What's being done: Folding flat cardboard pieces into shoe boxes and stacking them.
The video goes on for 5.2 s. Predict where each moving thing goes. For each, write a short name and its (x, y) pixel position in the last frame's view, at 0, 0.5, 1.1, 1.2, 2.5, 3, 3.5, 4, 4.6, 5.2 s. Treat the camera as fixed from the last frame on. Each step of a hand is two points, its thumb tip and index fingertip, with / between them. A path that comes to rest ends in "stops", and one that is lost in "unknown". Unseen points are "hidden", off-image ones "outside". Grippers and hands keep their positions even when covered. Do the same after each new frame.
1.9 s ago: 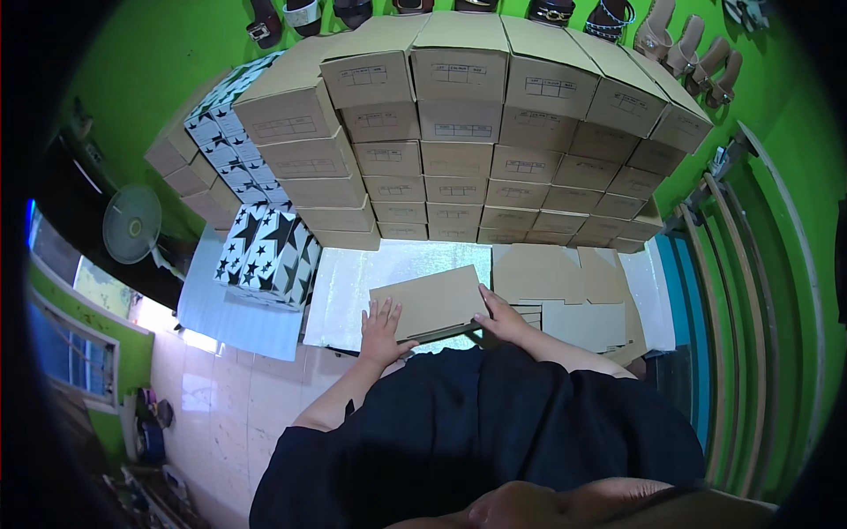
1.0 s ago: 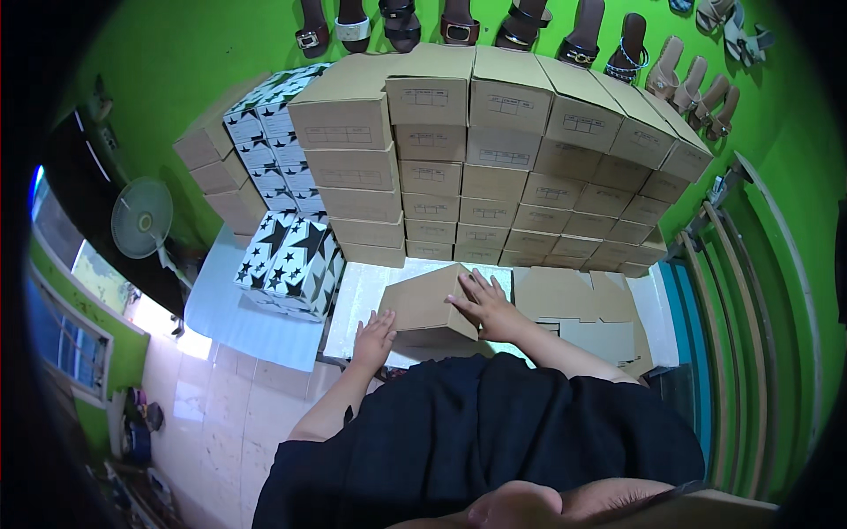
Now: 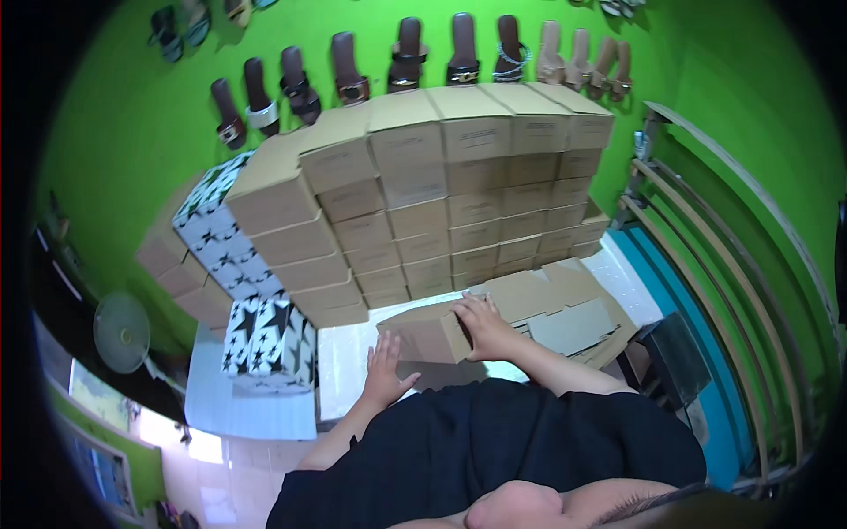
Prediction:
brown cardboard shoe box: (426, 332) (624, 264) (614, 193) (611, 197) (599, 196) stops
brown cardboard shoe box blank: (545, 300) (545, 300) (545, 300) (545, 300) (539, 303) (537, 305) (506, 318) (500, 321) (490, 329) (496, 324)
left hand: (419, 377)/(398, 337) (467, 366)/(444, 338) (452, 390)/(432, 371) (450, 391)/(430, 374) unknown
right hand: (469, 353)/(455, 308) (645, 285)/(653, 244) (611, 234)/(626, 201) (604, 233)/(617, 200) (571, 296)/(587, 273) (562, 292)/(577, 281) (544, 300)/(543, 291) (531, 333)/(526, 307) unknown

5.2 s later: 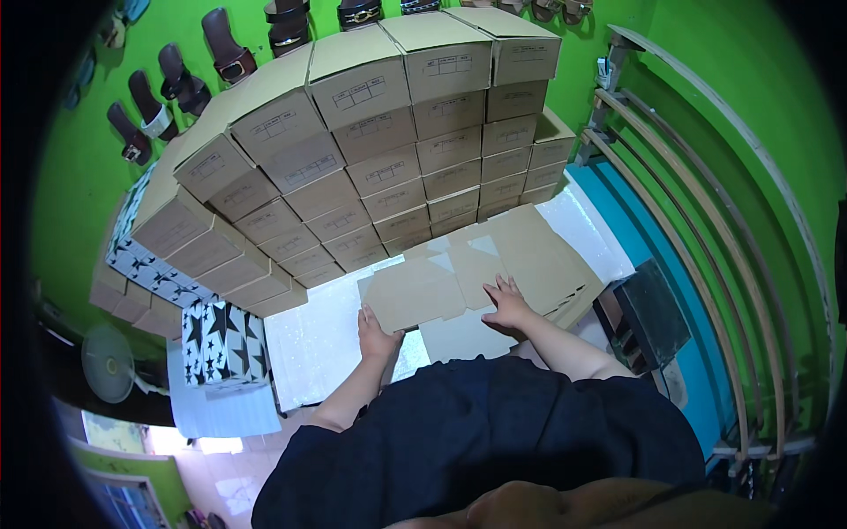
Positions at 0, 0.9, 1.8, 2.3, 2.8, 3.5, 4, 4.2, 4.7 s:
brown cardboard shoe box blank: (439, 292) (398, 270) (371, 284) (368, 298) (383, 316) (375, 321) (354, 331) stops
left hand: (402, 333)/(362, 305) (374, 320)/(343, 300) (358, 336)/(313, 309) (322, 330)/(326, 325) (320, 321)/(352, 308) (324, 334)/(326, 323) (319, 362)/(305, 347) stops
right hand: (485, 321)/(486, 285) (450, 281)/(455, 256) (421, 270)/(435, 217) (412, 299)/(407, 225) (433, 340)/(404, 264) (425, 319)/(418, 260) (401, 306)/(399, 272) (407, 306)/(401, 270) (428, 296)/(412, 273)

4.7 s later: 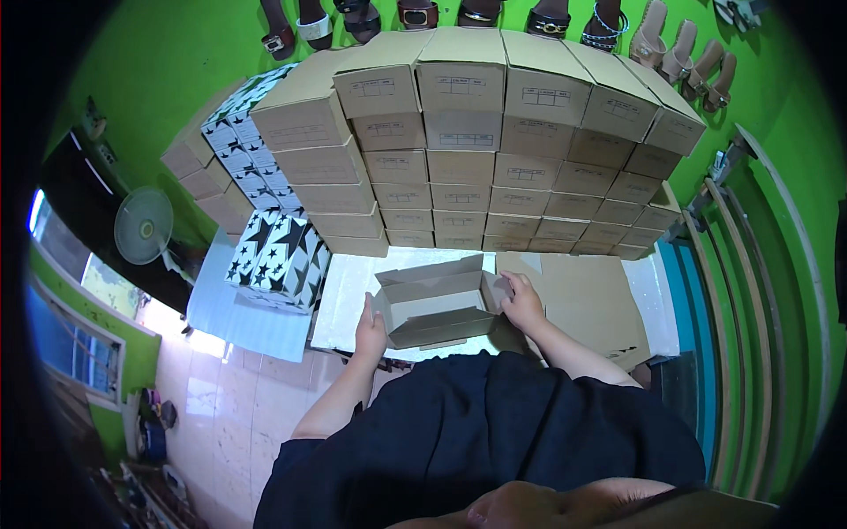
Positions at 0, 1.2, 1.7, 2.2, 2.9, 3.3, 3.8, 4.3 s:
left hand: (379, 313)/(368, 292) (387, 322)/(371, 292) (399, 321)/(377, 290) (411, 338)/(406, 306) (408, 338)/(399, 303) (406, 335)/(394, 301) unknown
right hand: (508, 299)/(504, 272) (473, 304)/(471, 285) unknown

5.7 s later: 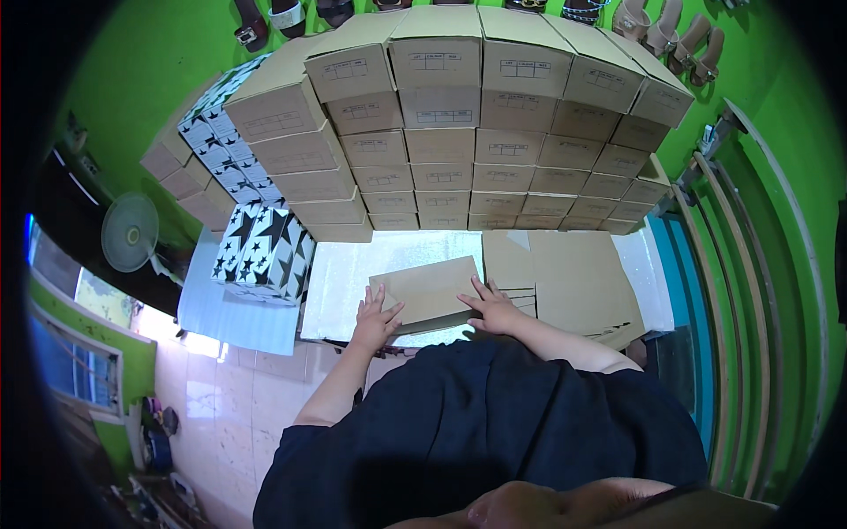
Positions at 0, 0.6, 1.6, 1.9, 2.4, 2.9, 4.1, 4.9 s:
brown cardboard shoe box blank: (426, 294) (426, 294) (426, 293) (425, 291) (424, 288) (418, 288) (374, 264) (397, 278)
left hand: (401, 322)/(403, 305) (400, 324)/(400, 301) (382, 316)/(374, 295) (389, 310)/(368, 283) (389, 325)/(370, 295) (366, 340)/(347, 314) (335, 299)/(317, 283) (362, 287)/(341, 257)
right hand: (471, 325)/(460, 296) (472, 325)/(461, 296) (477, 295)/(483, 277) (467, 307)/(484, 258) (462, 306)/(463, 261) (399, 316)/(367, 281) (400, 258)/(421, 222) (457, 297)/(467, 279)

